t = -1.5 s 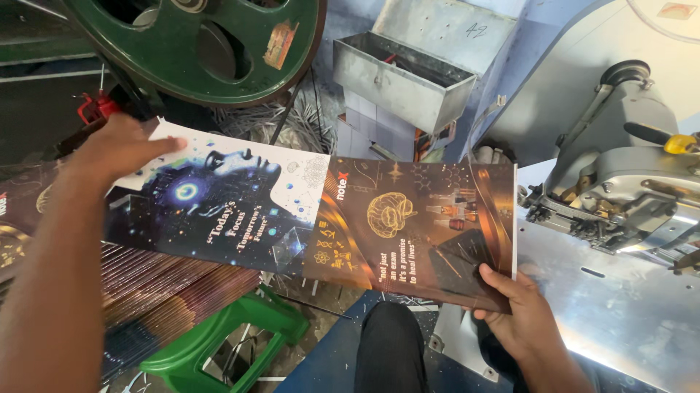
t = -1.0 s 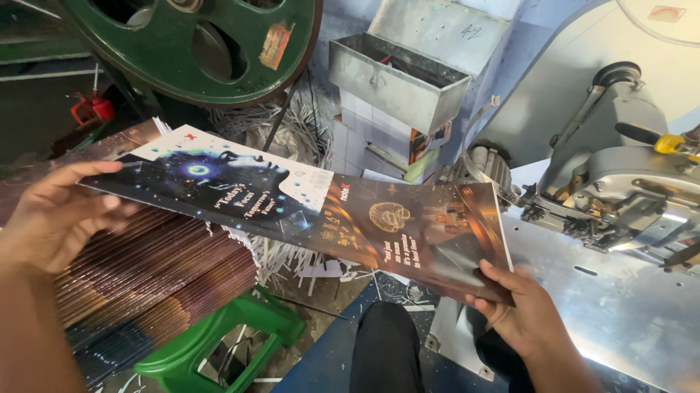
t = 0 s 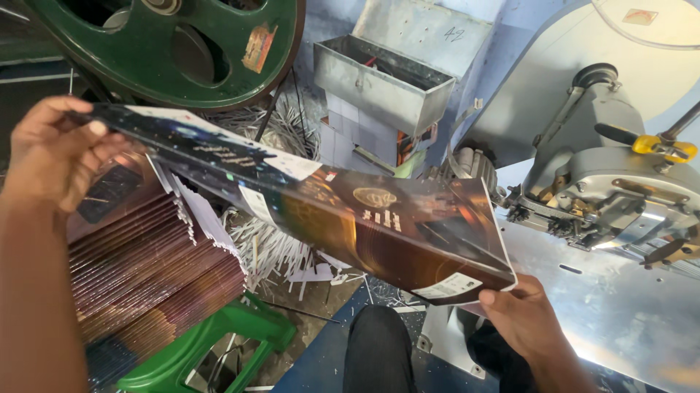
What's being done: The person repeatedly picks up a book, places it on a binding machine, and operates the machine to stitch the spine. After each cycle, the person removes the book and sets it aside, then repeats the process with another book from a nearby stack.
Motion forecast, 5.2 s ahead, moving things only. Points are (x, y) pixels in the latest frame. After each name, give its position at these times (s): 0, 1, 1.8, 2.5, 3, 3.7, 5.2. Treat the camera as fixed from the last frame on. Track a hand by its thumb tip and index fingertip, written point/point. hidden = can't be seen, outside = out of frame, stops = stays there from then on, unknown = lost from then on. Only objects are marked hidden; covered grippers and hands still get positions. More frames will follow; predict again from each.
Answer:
long glossy notebook with blue and brown cover: (301, 202) (287, 173) (342, 209) (385, 228) (415, 238) (425, 239) (464, 257)
left hand: (97, 129)/(86, 116) (130, 68)/(125, 50) (250, 122)/(250, 116) (298, 152)/(301, 145) (321, 158)/(324, 150) (332, 164)/(334, 155) (367, 179)/(364, 161)
right hand: (489, 294)/(469, 273) (434, 226)/(432, 215) (477, 225)/(475, 246) (532, 241)/(535, 264) (566, 255)/(581, 272) (573, 259)/(587, 238) (629, 281)/(641, 261)

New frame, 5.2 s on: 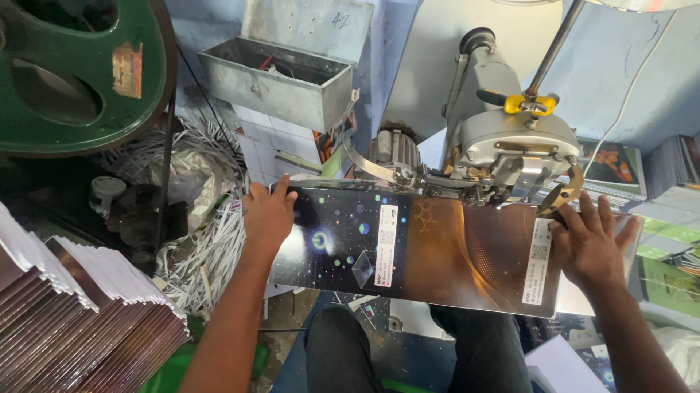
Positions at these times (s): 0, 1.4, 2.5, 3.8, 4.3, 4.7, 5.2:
long glossy notebook with blue and brown cover: (410, 249) (461, 255) (502, 258) (555, 265) (571, 267) (586, 269) (609, 272)
left hand: (295, 196)/(287, 177) (342, 206)/(331, 186) (365, 231)/(368, 208) (406, 239)/(413, 214) (421, 242)/(429, 216) (437, 243)/(444, 218) (462, 246)/(467, 219)
right hand: (558, 229)/(564, 207) (610, 234)/(614, 212) (509, 224)/(518, 203) (507, 233)/(512, 210) (525, 234)/(527, 208) (496, 240)/(502, 208) (508, 242)/(519, 206)

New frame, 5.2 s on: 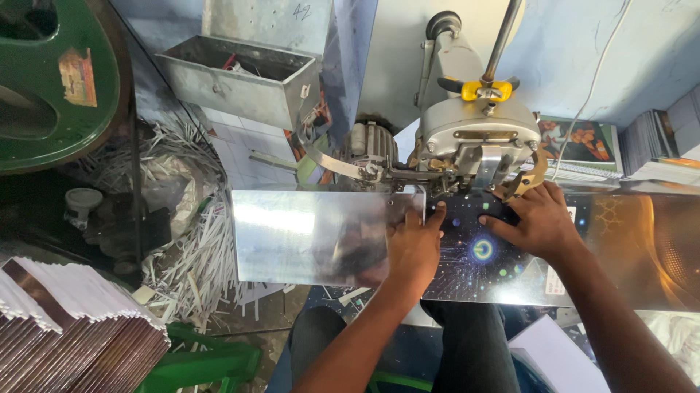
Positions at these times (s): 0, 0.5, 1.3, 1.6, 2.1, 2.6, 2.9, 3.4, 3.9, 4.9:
long glossy notebook with blue and brown cover: (582, 249) (599, 250) (635, 259) (657, 259) outside outside outside outside outside outside
left hand: (440, 232)/(442, 204) (449, 234)/(453, 208) (457, 242)/(460, 210) (491, 264)/(487, 237) (554, 276)/(551, 245) outside/(692, 272) outside outside outside outside
right hand: (484, 225)/(494, 189) (497, 226)/(501, 190) (576, 245)/(557, 190) (585, 245)/(573, 192) (665, 263)/(668, 242) outside outside/(695, 392) outside outside outside

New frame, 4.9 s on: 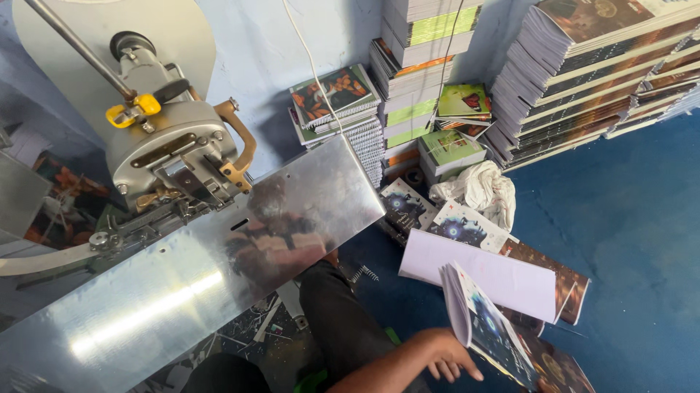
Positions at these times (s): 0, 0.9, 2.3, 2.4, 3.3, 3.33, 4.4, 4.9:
long glossy notebook with blue and brown cover: (520, 349) (496, 300) (462, 259) (462, 259) (462, 259) (462, 259) hidden hidden
left hand: (484, 383)/(467, 369) (281, 251)/(274, 238) (239, 263)/(229, 248) (232, 266)/(221, 252) (162, 310)/(124, 285) (160, 311)/(122, 287) outside outside
right hand: (515, 358)/(525, 344) (486, 316)/(493, 306) (506, 208)/(490, 215) (508, 192)/(491, 200) (294, 178)/(287, 182) (288, 186)/(283, 189) (105, 310)/(66, 281) (85, 322)/(56, 288)

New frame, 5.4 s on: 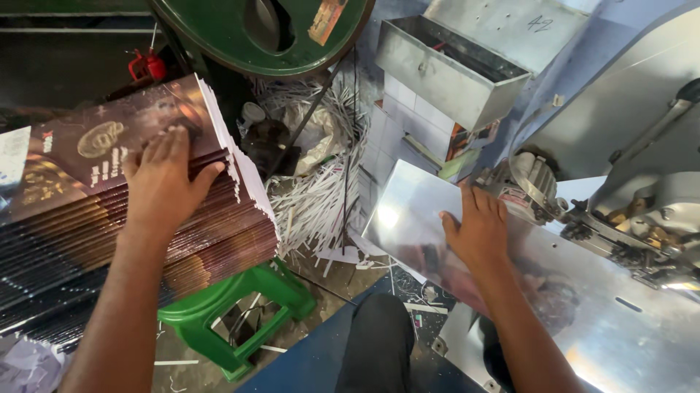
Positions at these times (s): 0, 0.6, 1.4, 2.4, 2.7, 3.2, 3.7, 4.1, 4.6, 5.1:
long glossy notebook with blue and brown cover: (44, 158) (77, 168) (161, 170) (207, 170) (217, 165) (270, 168) (292, 175) (289, 175) (291, 176) (296, 173)
left hand: (220, 165)/(179, 126) (224, 171)/(219, 151) (352, 214)/(337, 174) (302, 121)/(284, 111) (310, 121)/(292, 112) (280, 110)/(256, 111) (240, 100)/(188, 85) (190, 77)/(144, 73) (120, 119)/(123, 141) (95, 168)/(101, 138)
right hand: (442, 215)/(465, 184) (441, 209)/(462, 183) (352, 160)/(345, 150) (387, 182)/(396, 155) (379, 196)/(369, 189) (442, 221)/(433, 215) (460, 232)/(450, 235) (456, 229)/(447, 228) (462, 228)/(458, 230) (474, 225)/(463, 224)

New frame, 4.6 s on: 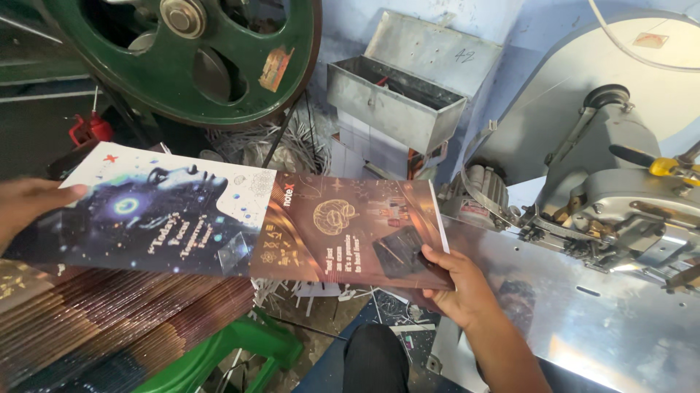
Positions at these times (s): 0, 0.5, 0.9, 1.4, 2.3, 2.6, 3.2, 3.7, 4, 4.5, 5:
long glossy notebook with blue and brown cover: (260, 224) (265, 220) (272, 211) (266, 212) (294, 195) (321, 199) (359, 226) (388, 248) (404, 256) (429, 265) (447, 271)
left hand: (82, 190)/(87, 211) (58, 242)/(63, 211) (59, 224)/(59, 213) (60, 210)/(60, 203) (102, 117)/(97, 105) (181, 103)/(179, 94) (271, 132)/(271, 132) (305, 163)/(307, 161) (316, 171)/(319, 166) (340, 178)/(342, 174) (356, 184)/(358, 181)
right hand: (431, 248)/(427, 250) (440, 243)/(431, 244) (476, 231)/(434, 234) (454, 273)/(448, 263) (478, 288)/(466, 276) (483, 276)/(473, 273) (513, 259)/(505, 267) (535, 263)/(543, 283) (554, 268)/(564, 295) (592, 284)/(602, 308) (610, 300)/(654, 297)

